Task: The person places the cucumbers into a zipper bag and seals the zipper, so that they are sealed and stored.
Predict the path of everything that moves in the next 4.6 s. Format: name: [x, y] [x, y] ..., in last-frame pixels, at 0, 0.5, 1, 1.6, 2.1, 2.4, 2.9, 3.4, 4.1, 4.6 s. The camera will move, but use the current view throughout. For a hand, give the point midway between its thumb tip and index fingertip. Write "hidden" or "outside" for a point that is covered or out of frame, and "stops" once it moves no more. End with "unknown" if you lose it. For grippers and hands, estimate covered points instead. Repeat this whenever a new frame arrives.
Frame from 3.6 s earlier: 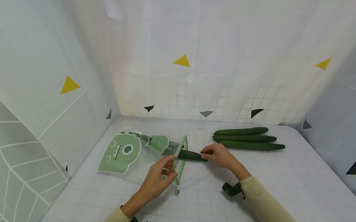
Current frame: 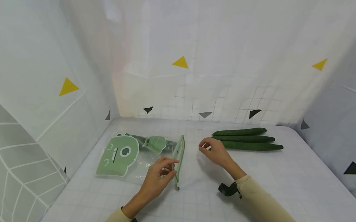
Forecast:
right hand: [203, 148] [233, 137] [253, 135] [266, 139] [271, 146] [272, 147] [272, 149] [271, 155] [267, 155] [272, 160]

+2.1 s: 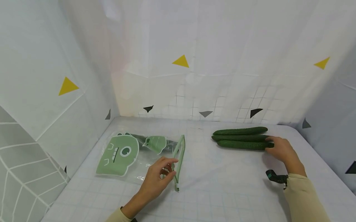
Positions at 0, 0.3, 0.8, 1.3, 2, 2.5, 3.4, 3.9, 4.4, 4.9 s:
green cucumber: [250, 146] [251, 146] [251, 146] [251, 150] [248, 151] [248, 152] [233, 150] [224, 152] [211, 154] [199, 152]
right hand: [272, 145] [273, 147] [273, 149] [272, 154] [268, 155] [273, 159] [257, 158] [247, 158] [235, 159] [225, 158]

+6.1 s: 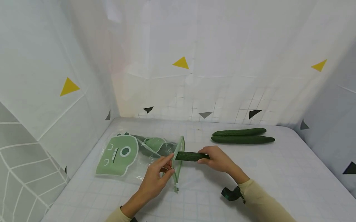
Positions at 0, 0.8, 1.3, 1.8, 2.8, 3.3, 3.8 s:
green cucumber: [176, 155] [169, 153] [160, 152] [157, 152] [155, 151] [150, 150] [148, 149]
right hand: [201, 159] [193, 159] [186, 162] [184, 162] [189, 160] [182, 158] [178, 156]

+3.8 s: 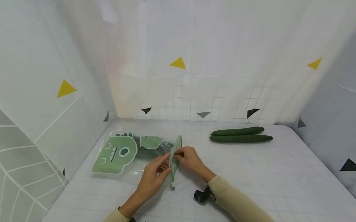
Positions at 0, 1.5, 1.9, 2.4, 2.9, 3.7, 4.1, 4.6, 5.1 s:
right hand: [176, 156] [197, 156] [230, 138] [254, 134] [263, 138] [265, 141] [267, 142] [267, 146] [265, 145]

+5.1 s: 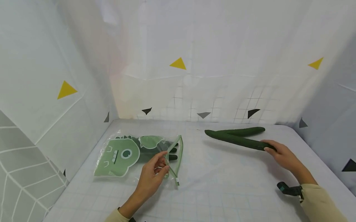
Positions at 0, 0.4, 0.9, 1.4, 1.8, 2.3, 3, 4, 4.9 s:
green cucumber: [240, 141] [231, 144] [219, 150] [204, 153] [191, 154] [178, 155] [160, 159] [157, 162] [147, 160]
right hand: [265, 145] [257, 146] [244, 149] [230, 152] [218, 152] [205, 152] [187, 158] [191, 168] [179, 162]

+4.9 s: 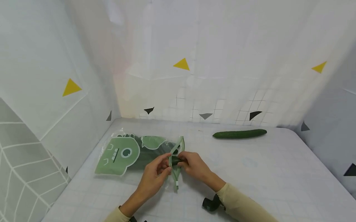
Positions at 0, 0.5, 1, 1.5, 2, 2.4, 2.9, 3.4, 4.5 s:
right hand: [181, 162] [180, 163] [184, 159] [192, 143] [224, 130] [240, 128] [252, 128] [259, 135] [255, 142]

